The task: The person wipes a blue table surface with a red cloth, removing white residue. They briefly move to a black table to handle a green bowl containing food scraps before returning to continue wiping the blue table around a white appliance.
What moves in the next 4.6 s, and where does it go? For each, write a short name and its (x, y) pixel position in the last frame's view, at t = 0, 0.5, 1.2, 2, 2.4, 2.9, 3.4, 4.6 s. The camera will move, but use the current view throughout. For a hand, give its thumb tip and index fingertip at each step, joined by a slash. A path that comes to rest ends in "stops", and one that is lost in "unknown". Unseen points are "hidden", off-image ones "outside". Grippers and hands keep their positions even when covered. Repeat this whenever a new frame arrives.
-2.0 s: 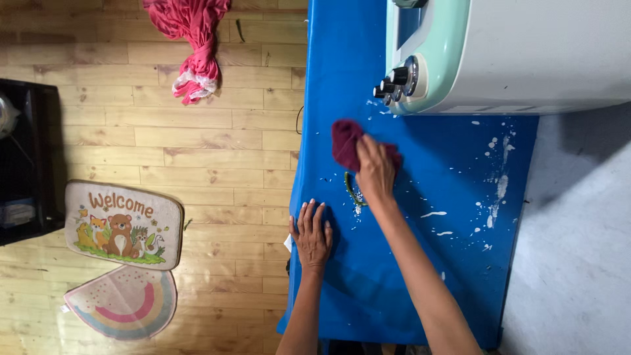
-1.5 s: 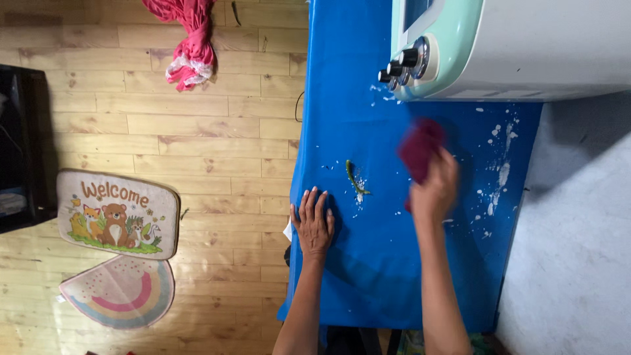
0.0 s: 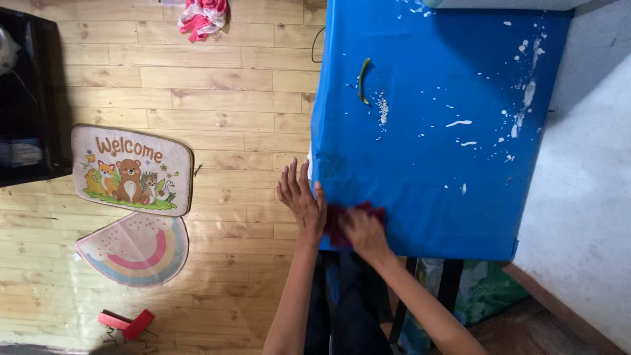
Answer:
dark red cloth: (350, 222) (347, 143) (403, 183) (448, 192) (533, 193) (402, 132) (374, 246) (409, 142)
left hand: (317, 181)/(304, 162) (322, 204)/(312, 185) (374, 201)/(363, 179) (442, 195)/(430, 170) (439, 188)/(428, 164) (371, 186)/(356, 164) (335, 189)/(318, 168) (328, 191)/(308, 169)
right hand: (351, 229)/(342, 214) (352, 144)/(341, 130) (401, 186)/(390, 177) (445, 201)/(456, 192) (519, 197)/(552, 193) (394, 146)/(419, 125) (372, 252)/(362, 249) (399, 157)/(425, 134)

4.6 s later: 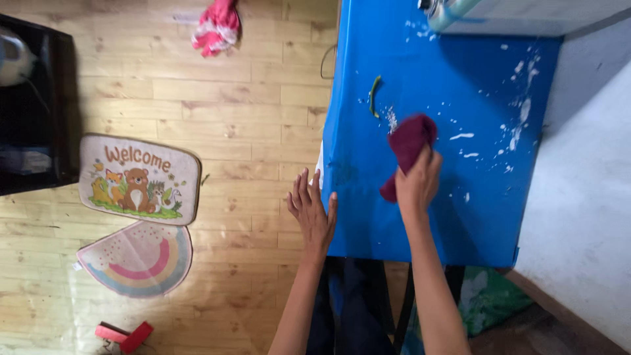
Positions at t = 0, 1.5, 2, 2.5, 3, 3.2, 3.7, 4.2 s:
left hand: (334, 193)/(315, 171) outside outside outside outside unknown
right hand: (401, 162)/(425, 141) outside outside outside outside outside outside outside

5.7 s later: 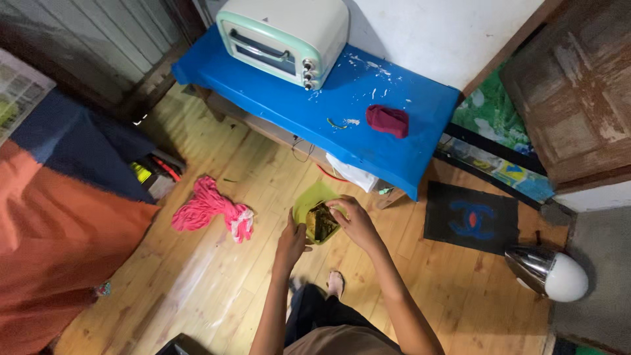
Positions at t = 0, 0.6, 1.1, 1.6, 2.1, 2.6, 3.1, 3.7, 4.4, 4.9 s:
dark red cloth: (387, 120) (387, 120) (383, 109) (378, 109) (358, 108) (345, 114) (356, 118) (334, 134) (321, 121) (372, 108)
lime green container with food scraps: (317, 213) (338, 175) (319, 184) (321, 184) (322, 174) (322, 171) stops
left hand: (303, 225)/(291, 208) (328, 168)/(318, 160) (320, 171)/(307, 170) (325, 171)/(313, 179) (323, 165)/(309, 169) (322, 160)/(309, 160) (322, 157)/(309, 156) (323, 156)/(309, 155) (321, 156)/(307, 153) (318, 155)/(305, 155)
right hand: (332, 211)/(330, 205) (376, 144)/(377, 137) (382, 121)/(391, 102) (376, 109)/(382, 96) (352, 111)/(360, 98) (344, 118)/(346, 108) (352, 117)/(358, 111) (334, 132)/(335, 128) (326, 125)/(323, 116) (369, 112)/(373, 103)

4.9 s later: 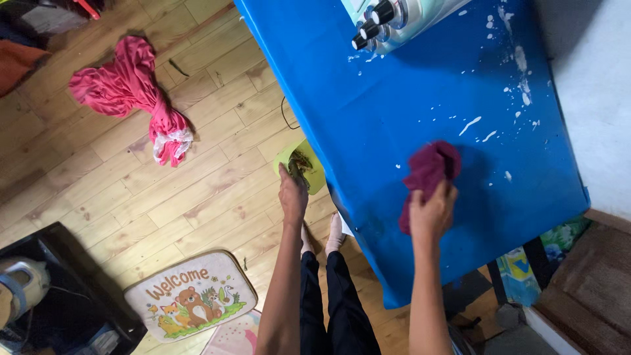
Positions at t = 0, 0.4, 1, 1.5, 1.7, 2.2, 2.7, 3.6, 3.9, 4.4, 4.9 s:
dark red cloth: (430, 176) (353, 167) (434, 225) (384, 238) (472, 252) (393, 234) (477, 153) (394, 97) (307, 159) (358, 227) (318, 224)
lime green container with food scraps: (299, 166) (303, 168) (326, 216) (342, 231) (347, 231) (339, 229) (313, 186) (293, 158) (286, 165) (287, 215) (255, 208)
left hand: (297, 177)/(278, 163) (300, 181)/(280, 167) (320, 230)/(300, 215) (343, 241)/(324, 225) (343, 240)/(324, 228) (337, 238)/(318, 226) (306, 199)/(288, 188) (286, 171)/(267, 161) (287, 175)/(265, 165) (278, 232)/(261, 220) (244, 230)/(228, 214)
right hand: (419, 188)/(439, 175) (346, 190)/(359, 173) (420, 238)/(440, 227) (384, 258)/(393, 239) (456, 263)/(466, 255) (386, 248)/(405, 229) (458, 161)/(491, 152) (382, 114)/(398, 86) (318, 181)/(317, 158) (356, 244)/(364, 217) (313, 240)/(324, 201)

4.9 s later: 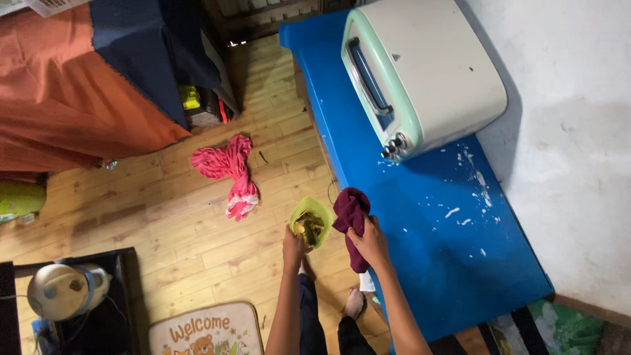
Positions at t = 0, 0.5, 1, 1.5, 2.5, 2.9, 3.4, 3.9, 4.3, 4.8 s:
dark red cloth: (353, 221) (334, 184) (358, 161) (357, 136) (321, 92) (339, 97) (336, 79) (314, 68) (338, 89) (314, 78)
lime green container with food scraps: (311, 223) (287, 179) (288, 151) (299, 138) (301, 111) (302, 114) (297, 101) (295, 92) (299, 93) (296, 98)
left hand: (301, 233)/(293, 224) (278, 184)/(268, 178) (280, 157)/(272, 153) (295, 145)/(280, 139) (298, 118)/(289, 107) (297, 121)/(289, 111) (293, 107)/(283, 99) (292, 98)/(282, 90) (296, 98)/(285, 92) (295, 105)/(285, 94)
right hand: (349, 228)/(358, 210) (328, 188)/(342, 176) (347, 164)/(365, 157) (355, 130)/(368, 135) (317, 100)/(321, 95) (335, 102)/(341, 92) (334, 79)/(343, 79) (313, 74)/(316, 69) (334, 91)/(345, 82) (313, 85)/(316, 77)

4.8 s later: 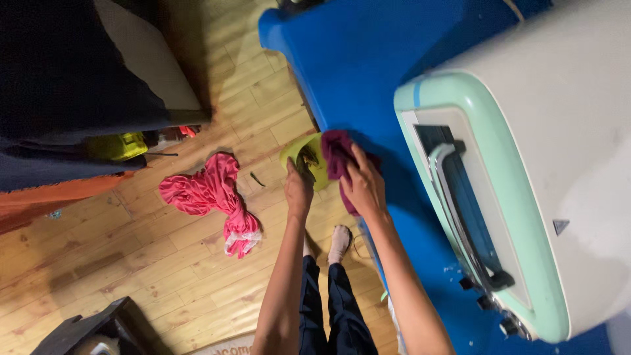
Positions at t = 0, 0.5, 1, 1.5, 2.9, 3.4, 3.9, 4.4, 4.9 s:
dark red cloth: (342, 161) (428, 279) (420, 224) (404, 181) (327, 222) (328, 119) outside (462, 8) (381, 13)
lime green container with food scraps: (306, 162) (335, 203) (341, 200) (333, 187) (265, 172) (244, 127) (223, 73) (228, 27) (229, 25)
left hand: (306, 175)/(287, 157) (326, 215)/(311, 197) (333, 207)/(318, 194) (326, 193)/(310, 182) (254, 199)/(237, 173) (219, 154)/(199, 124) (208, 96)/(198, 75) (206, 50)/(196, 22) (210, 48)/(198, 25)
right hand: (342, 173)/(346, 158) (423, 280)/(442, 270) (426, 219)/(439, 218) (402, 176)/(418, 175) (326, 225)/(334, 189) (328, 116)/(350, 101) outside outside outside

